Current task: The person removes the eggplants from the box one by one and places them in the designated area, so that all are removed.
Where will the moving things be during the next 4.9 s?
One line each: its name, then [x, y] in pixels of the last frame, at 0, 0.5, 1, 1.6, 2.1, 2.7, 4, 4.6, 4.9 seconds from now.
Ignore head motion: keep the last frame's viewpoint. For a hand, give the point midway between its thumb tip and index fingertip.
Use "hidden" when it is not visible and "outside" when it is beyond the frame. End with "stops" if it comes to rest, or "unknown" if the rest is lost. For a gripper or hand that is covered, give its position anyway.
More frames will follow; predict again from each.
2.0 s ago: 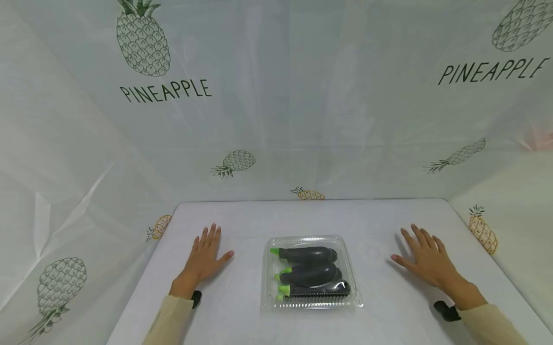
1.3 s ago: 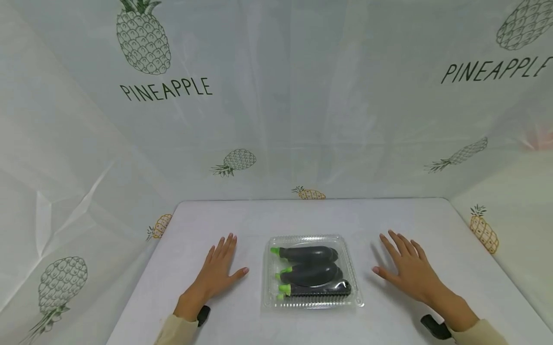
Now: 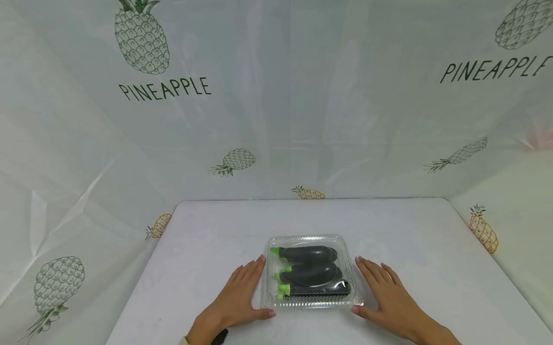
dark eggplant with green stem: [308, 277] [308, 275] [308, 271] [308, 270] [308, 270] stops
dark eggplant with pale green stem: [317, 288] [317, 286] [316, 283] [317, 282] [317, 281] stops

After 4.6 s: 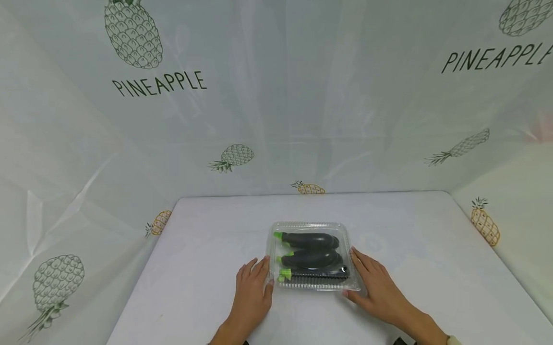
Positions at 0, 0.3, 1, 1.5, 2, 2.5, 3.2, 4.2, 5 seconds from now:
dark eggplant with green stem: [308, 261] [308, 261] [308, 260] [308, 259] [309, 259] [308, 258] [309, 263] [309, 264] [309, 272]
dark eggplant with pale green stem: [316, 272] [316, 272] [317, 272] [316, 272] [316, 274] [316, 273] [317, 275] [318, 277] [319, 288]
right hand: [350, 276] [349, 275] [350, 275] [353, 275] [357, 275] [358, 273] [359, 251] [359, 221] [353, 216]

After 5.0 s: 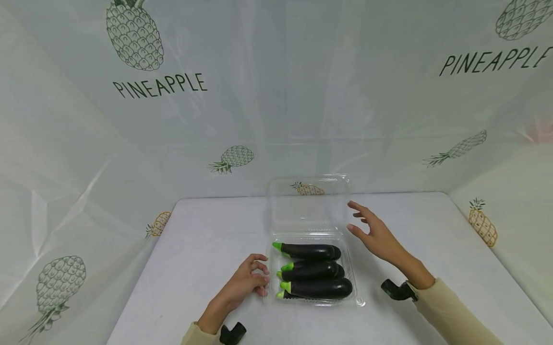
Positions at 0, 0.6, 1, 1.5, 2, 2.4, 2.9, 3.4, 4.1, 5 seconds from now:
dark eggplant with green stem: [308, 251] [308, 256] [308, 256] [308, 256] [308, 256] [308, 256] [308, 256] [309, 257] [310, 257] [318, 248]
right hand: [352, 216] [348, 223] [345, 229] [345, 230] [328, 246] [322, 259] [322, 261] [322, 262] [326, 260] [339, 246]

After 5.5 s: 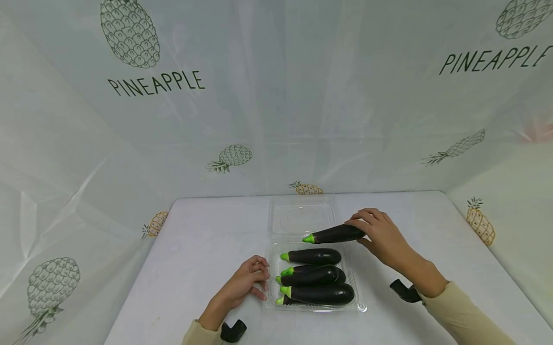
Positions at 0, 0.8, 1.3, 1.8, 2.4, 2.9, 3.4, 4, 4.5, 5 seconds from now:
dark eggplant with green stem: [337, 234] [368, 221] [379, 217] [382, 217] [376, 216] [373, 215] [374, 214] [370, 203] stops
right hand: [356, 236] [388, 225] [399, 222] [400, 221] [394, 219] [392, 217] [391, 217] [387, 216] [375, 221] [350, 241]

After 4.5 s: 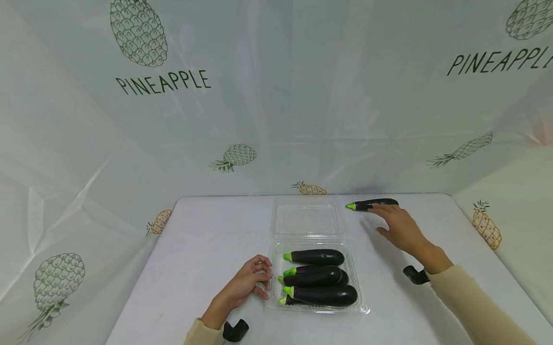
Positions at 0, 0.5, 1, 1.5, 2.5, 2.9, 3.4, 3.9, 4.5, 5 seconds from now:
dark eggplant with green stem: [313, 278] [313, 278] [313, 278] [313, 278] [314, 275] [319, 266] [339, 243] [366, 228] [385, 223] [385, 224]
right hand: [379, 223] [354, 242] [337, 264] [329, 275] [334, 275] [340, 265] [362, 246] [388, 234] [407, 228] [405, 229]

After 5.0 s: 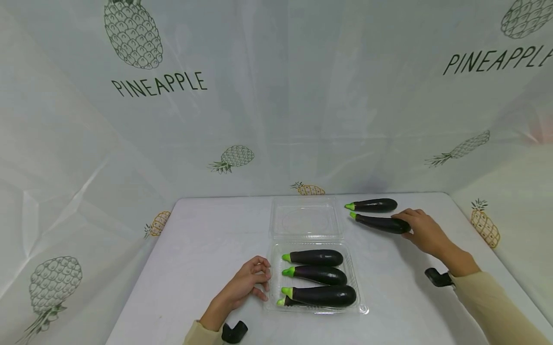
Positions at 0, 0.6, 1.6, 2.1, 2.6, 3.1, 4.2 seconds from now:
dark eggplant with green stem: [383, 224] [378, 220] [375, 215] stops
right hand: [403, 229] [399, 225] [379, 232] [351, 254] [337, 274] [333, 292] [341, 293]

